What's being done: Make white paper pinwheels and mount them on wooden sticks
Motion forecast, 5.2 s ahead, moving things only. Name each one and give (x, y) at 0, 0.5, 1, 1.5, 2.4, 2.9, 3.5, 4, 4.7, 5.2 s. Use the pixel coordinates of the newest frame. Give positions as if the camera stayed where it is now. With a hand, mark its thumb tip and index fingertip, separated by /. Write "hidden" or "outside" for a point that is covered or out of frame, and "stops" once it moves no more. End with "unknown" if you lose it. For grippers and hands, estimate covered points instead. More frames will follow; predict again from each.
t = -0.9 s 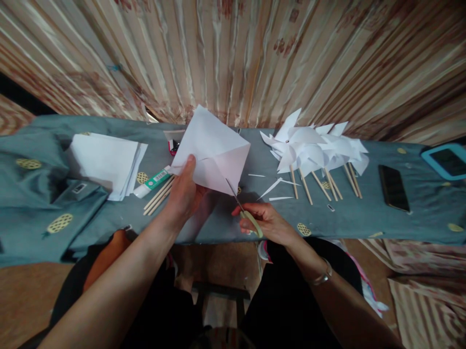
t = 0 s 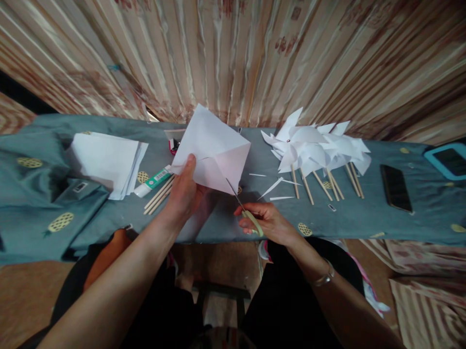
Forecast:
white paper square: (212, 151) (222, 160) (221, 160) (224, 162) (225, 163) (227, 165) (226, 165) (209, 157) (244, 197) (257, 178)
scissors with pale green handles: (243, 207) (246, 207) (245, 207) (246, 207) (245, 207) (246, 206) (245, 207) (273, 210) (291, 180) (298, 175)
left hand: (193, 153)/(197, 147) (203, 163)/(212, 157) (203, 161)/(208, 154) (206, 162)/(211, 156) (207, 167)/(214, 159) (209, 168)/(216, 160) (208, 167)/(215, 160) (191, 158)/(197, 152) (229, 187)/(234, 190) (211, 158)/(239, 171)
right hand: (237, 224)/(237, 218) (237, 219)/(235, 216) (236, 221)/(235, 215) (238, 218)/(235, 215) (235, 219)/(234, 215) (234, 221)/(238, 217) (234, 219)/(236, 218) (277, 223)/(261, 221) (272, 196)/(276, 180) (278, 186)/(282, 181)

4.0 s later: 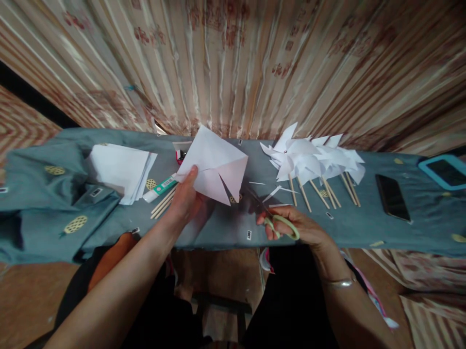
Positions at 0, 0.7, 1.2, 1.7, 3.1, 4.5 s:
white paper square: (212, 166) (244, 203) (255, 185) (240, 177) (204, 152) (214, 159)
scissors with pale green handles: (271, 215) (287, 188) (293, 183) (273, 177) (241, 216) (243, 213)
left hand: (197, 167)/(202, 162) (230, 193)/(235, 197) (214, 167)/(239, 179) (240, 187)/(238, 181) (213, 166)/(202, 154) (219, 174)/(211, 169)
right hand: (274, 226)/(260, 225) (270, 202)/(274, 187) (275, 193)/(279, 188) (254, 184)/(259, 176) (229, 229)/(230, 221) (232, 226)/(233, 221)

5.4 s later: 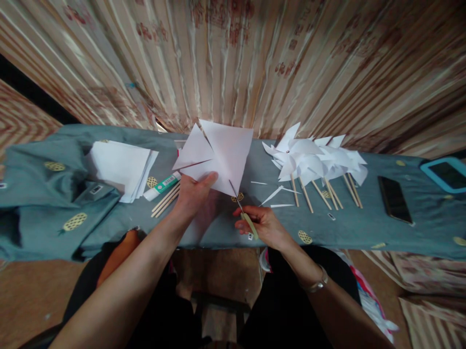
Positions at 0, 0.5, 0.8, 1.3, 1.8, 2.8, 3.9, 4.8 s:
white paper square: (217, 157) (225, 163) (226, 164) (228, 167) (229, 167) (231, 171) (215, 165) (246, 206)
scissors with pale green handles: (243, 212) (245, 212) (245, 212) (247, 211) (246, 211) (247, 211) (253, 217) (282, 190)
left hand: (219, 172)/(214, 171) (227, 179)/(221, 174) (226, 178)/(220, 174) (228, 182)/(223, 175) (230, 182)/(224, 173) (232, 186)/(226, 177) (219, 178)/(211, 172) (239, 217)/(235, 207)
right hand: (232, 227)/(233, 218) (233, 225)/(232, 218) (232, 225)/(234, 218) (233, 224)/(235, 219) (233, 223)/(238, 222) (234, 223)/(235, 217) (246, 232)/(244, 226) (270, 202)/(269, 192)

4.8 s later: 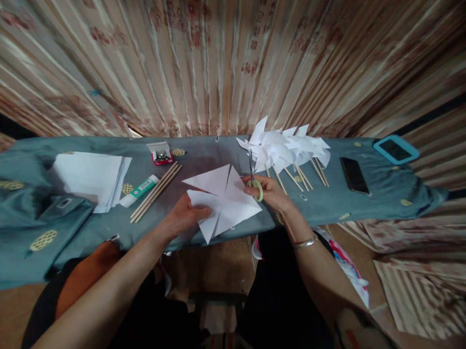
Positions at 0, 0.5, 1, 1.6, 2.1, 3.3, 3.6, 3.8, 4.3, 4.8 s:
white paper square: (223, 199) (219, 166) (190, 170) (184, 161) (185, 162) (190, 166) (189, 165) (190, 166) (194, 169) (196, 172)
scissors with pale green handles: (253, 179) (257, 170) (235, 181) (223, 208) stops
left hand: (216, 210)/(212, 201) (197, 177)/(211, 174) (200, 177)/(193, 166) (196, 171)/(188, 162) (198, 171)/(190, 162) (199, 175)/(190, 167) (199, 174)/(190, 166) (199, 176)/(192, 169) (200, 179)/(195, 170) (202, 181)/(197, 170)
right hand: (243, 192)/(244, 183) (240, 172)/(244, 170) (228, 183)/(225, 190) (216, 217)/(211, 217) (214, 216)/(213, 219) (210, 221)/(212, 216) (209, 221)/(211, 217) (209, 220)/(211, 216) stops

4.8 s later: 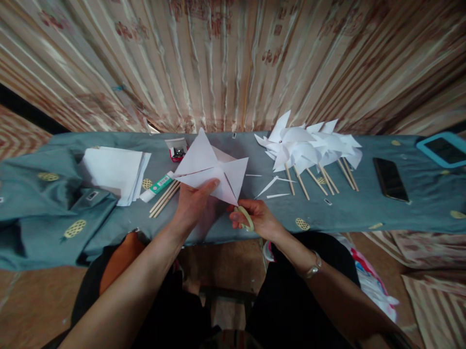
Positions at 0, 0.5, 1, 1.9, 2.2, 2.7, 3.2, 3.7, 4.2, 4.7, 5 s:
white paper square: (213, 169) (214, 170) (214, 170) (206, 162) (217, 171) (232, 189) stops
scissors with pale green handles: (240, 207) (240, 207) (240, 206) (251, 214) (282, 195) (285, 196) (288, 197) stops
green and white glue stick: (157, 187) (157, 187) (157, 187) (157, 187) (157, 187) (157, 187) (157, 187) (158, 187) (195, 215) (224, 203) (227, 199)
left hand: (220, 179)/(214, 168) (221, 181)/(215, 175) (221, 181)/(215, 176) (215, 174)/(208, 166) (226, 182)/(218, 169) (231, 202)/(225, 192) (202, 202)/(206, 189) (157, 195)/(156, 183) (191, 218)/(196, 207) (221, 224)/(217, 192) (222, 212)/(222, 196)
right hand: (225, 218)/(230, 216) (226, 218)/(230, 215) (225, 217)/(232, 217) (244, 225)/(248, 211) (285, 207)/(288, 194) (291, 204)/(296, 194) (289, 204)/(295, 195) (291, 199)/(295, 192) (227, 216)/(221, 199) (214, 213)/(216, 207) (218, 210)/(218, 202)

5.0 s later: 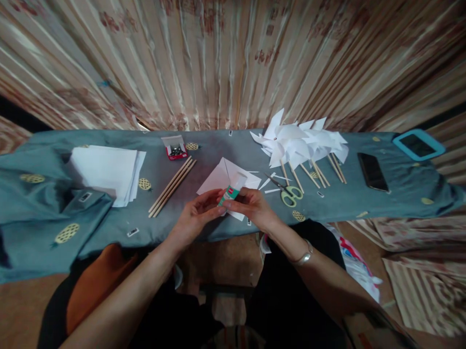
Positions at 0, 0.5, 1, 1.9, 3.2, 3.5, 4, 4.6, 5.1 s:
green and white glue stick: (232, 194) (226, 200) (228, 185) (240, 172) (234, 175) stops
left hand: (226, 207)/(223, 193) (217, 186)/(221, 180) (222, 195)/(218, 185) (225, 204)/(234, 194) (226, 205)/(235, 198) stops
right hand: (222, 205)/(220, 198) (222, 204)/(217, 206) (235, 189)/(234, 180) (236, 174)/(242, 176) (229, 183)/(233, 179) (228, 185)/(233, 180) (230, 188)/(234, 182) (233, 187)/(236, 179) (232, 184)/(234, 177)

